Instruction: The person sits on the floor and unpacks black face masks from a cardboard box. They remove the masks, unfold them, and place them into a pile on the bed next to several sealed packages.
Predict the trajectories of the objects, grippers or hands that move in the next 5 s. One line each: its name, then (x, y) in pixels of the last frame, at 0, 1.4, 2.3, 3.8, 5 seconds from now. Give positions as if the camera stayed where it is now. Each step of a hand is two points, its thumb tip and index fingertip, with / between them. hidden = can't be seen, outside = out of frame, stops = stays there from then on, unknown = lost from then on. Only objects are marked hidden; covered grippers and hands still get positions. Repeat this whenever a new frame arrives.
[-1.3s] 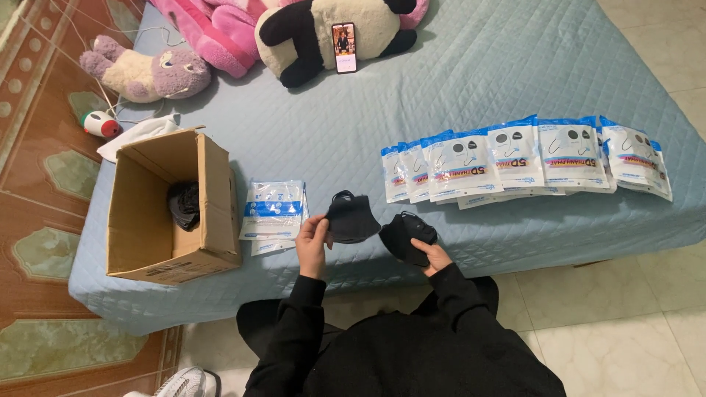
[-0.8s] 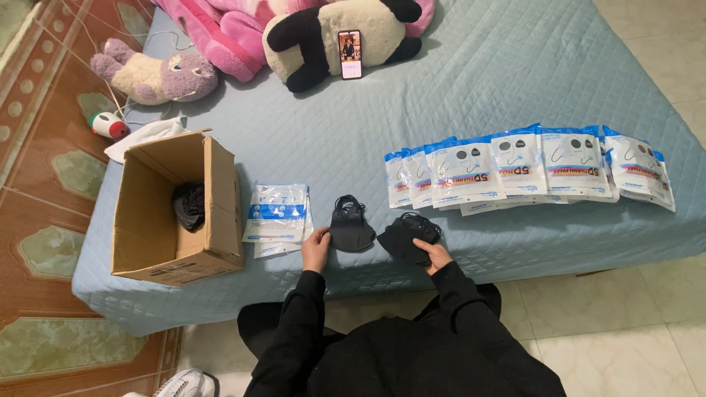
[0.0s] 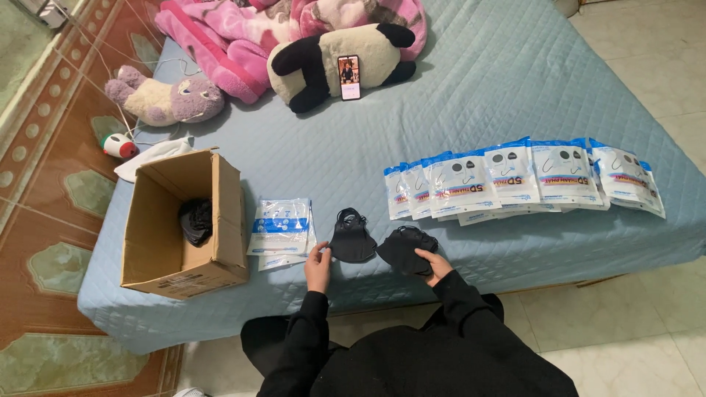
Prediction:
stack of black face masks: (406, 250) (409, 259) (385, 272) (398, 234) (391, 233)
left hand: (328, 249)/(328, 242) (334, 246)/(333, 240) (362, 268)/(359, 259) (324, 251)/(324, 243) (352, 262)/(344, 238)
right hand: (413, 245)/(406, 246) (424, 257)/(406, 254) (394, 266)/(386, 270) (403, 237)/(398, 236) (401, 237)/(392, 233)

